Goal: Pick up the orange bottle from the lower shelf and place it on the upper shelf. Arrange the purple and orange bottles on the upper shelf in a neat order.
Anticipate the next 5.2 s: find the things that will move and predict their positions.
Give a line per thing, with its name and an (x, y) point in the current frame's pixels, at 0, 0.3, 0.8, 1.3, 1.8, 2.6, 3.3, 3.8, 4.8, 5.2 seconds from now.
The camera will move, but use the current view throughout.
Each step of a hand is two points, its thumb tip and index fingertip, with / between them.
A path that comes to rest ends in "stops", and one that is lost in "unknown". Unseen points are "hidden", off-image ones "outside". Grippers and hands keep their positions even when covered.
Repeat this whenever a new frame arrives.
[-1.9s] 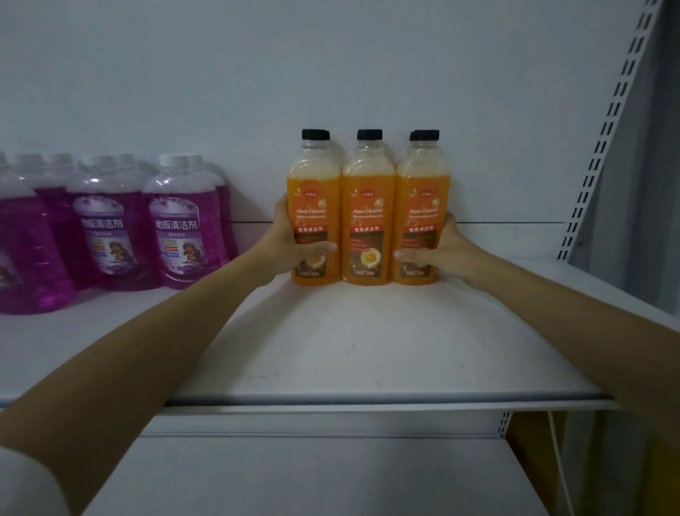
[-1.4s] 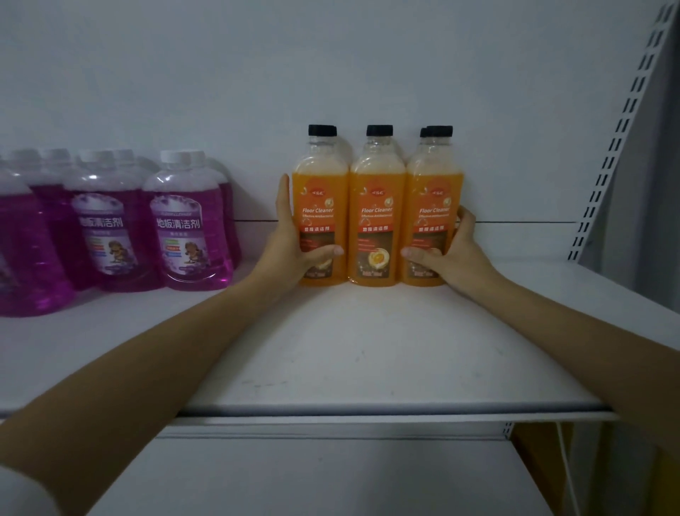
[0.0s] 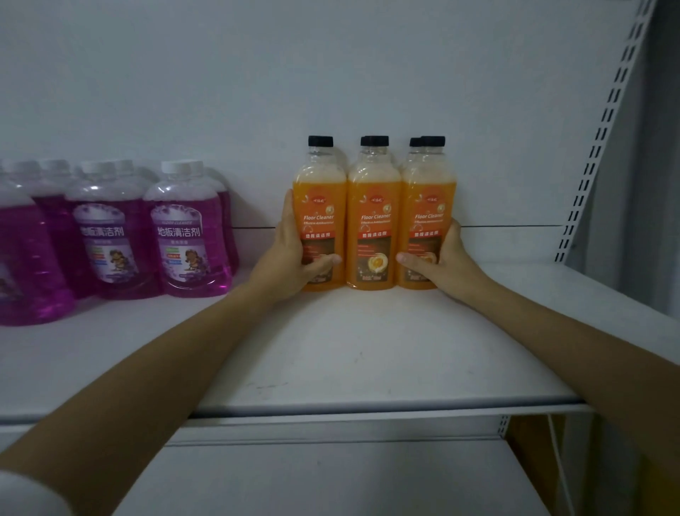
left hand: (343, 255)/(294, 189) (349, 280)/(371, 228) (351, 280)/(374, 238) (292, 238)/(305, 202) (117, 254)/(132, 194) (123, 276)/(135, 213) (117, 277)/(111, 200) outside outside outside
right hand: (396, 255)/(433, 212) (396, 271)/(447, 183) (394, 273)/(419, 196) (382, 237)/(380, 181) (190, 246)/(240, 174) (169, 273)/(217, 224) (167, 261)/(237, 203) (19, 264)/(67, 173) outside/(34, 220) outside/(39, 219)

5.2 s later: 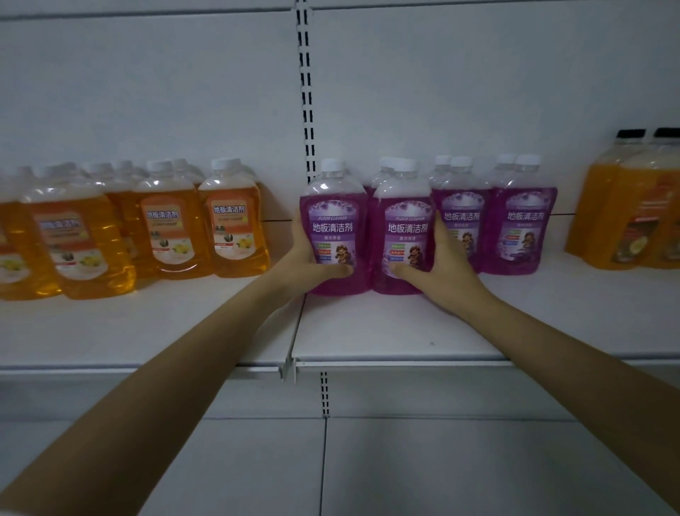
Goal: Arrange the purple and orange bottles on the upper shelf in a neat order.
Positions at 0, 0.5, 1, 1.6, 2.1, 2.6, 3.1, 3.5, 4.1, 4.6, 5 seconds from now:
left hand: (348, 271)/(313, 212) (349, 275)/(301, 204) (309, 267)/(291, 186) (178, 266)/(190, 212) (184, 265)/(193, 213) (169, 257)/(179, 213) (164, 262)/(170, 214) (43, 242)/(44, 196) (26, 250)/outside (26, 262)/outside (29, 265)/outside
right hand: (387, 263)/(420, 207) (387, 262)/(446, 191) (387, 248)/(411, 179) (219, 235)/(253, 171) (213, 246)/(261, 186) (216, 256)/(234, 190) (203, 250)/(216, 186) (77, 276)/(65, 192) (65, 273)/(26, 202) (65, 272)/(27, 208) (67, 274)/(37, 207)

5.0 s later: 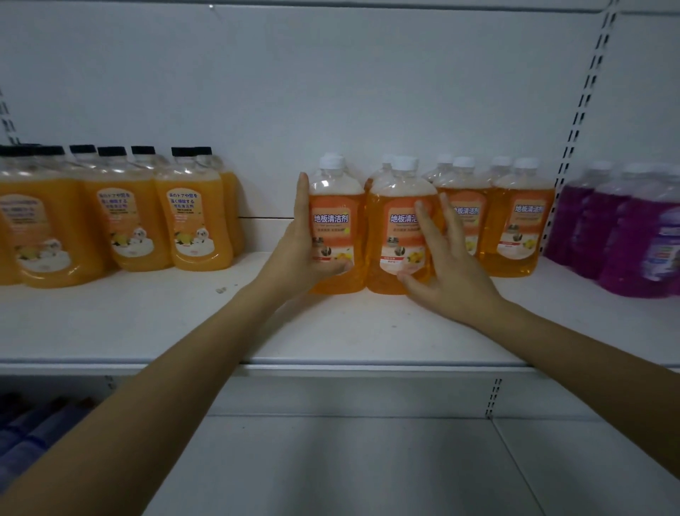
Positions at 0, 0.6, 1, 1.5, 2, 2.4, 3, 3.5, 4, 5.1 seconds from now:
left hand: (354, 259)/(303, 173) (345, 233)/(296, 167) (347, 230)/(289, 150) (358, 257)/(342, 179) (355, 265)/(357, 204) (354, 249)/(358, 193) (145, 254)/(155, 206) (169, 263)/(167, 203) (147, 245)/(144, 201) (54, 266)/(36, 197)
right hand: (398, 269)/(416, 201) (398, 270)/(417, 202) (399, 271)/(418, 202) (399, 273)/(408, 208) (404, 277)/(404, 214) (401, 271)/(395, 215) (201, 239)/(186, 183) (198, 250)/(181, 188) (202, 246)/(177, 193) (105, 254)/(103, 195)

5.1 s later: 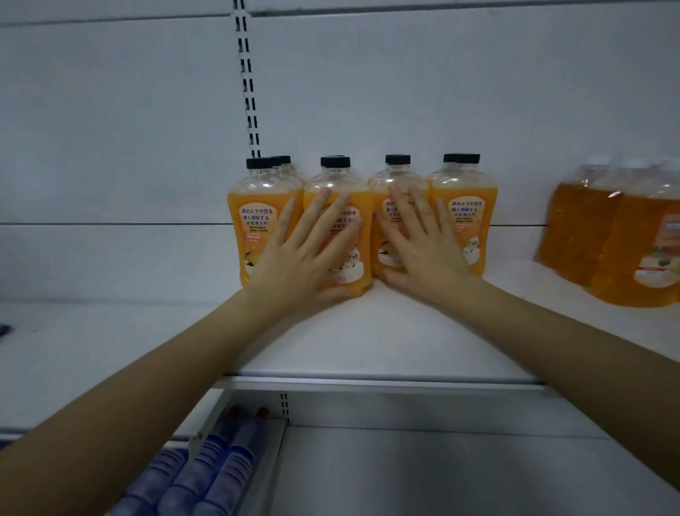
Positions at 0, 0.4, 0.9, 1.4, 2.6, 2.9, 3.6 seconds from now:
left hand: (354, 279)/(351, 208) (354, 280)/(349, 212) (336, 291)/(341, 221) (330, 281)/(315, 211) (309, 247)/(281, 183) (298, 245)/(283, 187) (351, 284)/(352, 236)
right hand: (376, 265)/(379, 206) (374, 266)/(371, 218) (392, 258)/(385, 211) (354, 295)/(353, 225) (338, 280)/(327, 234) (341, 281)/(328, 235) (381, 272)/(393, 213)

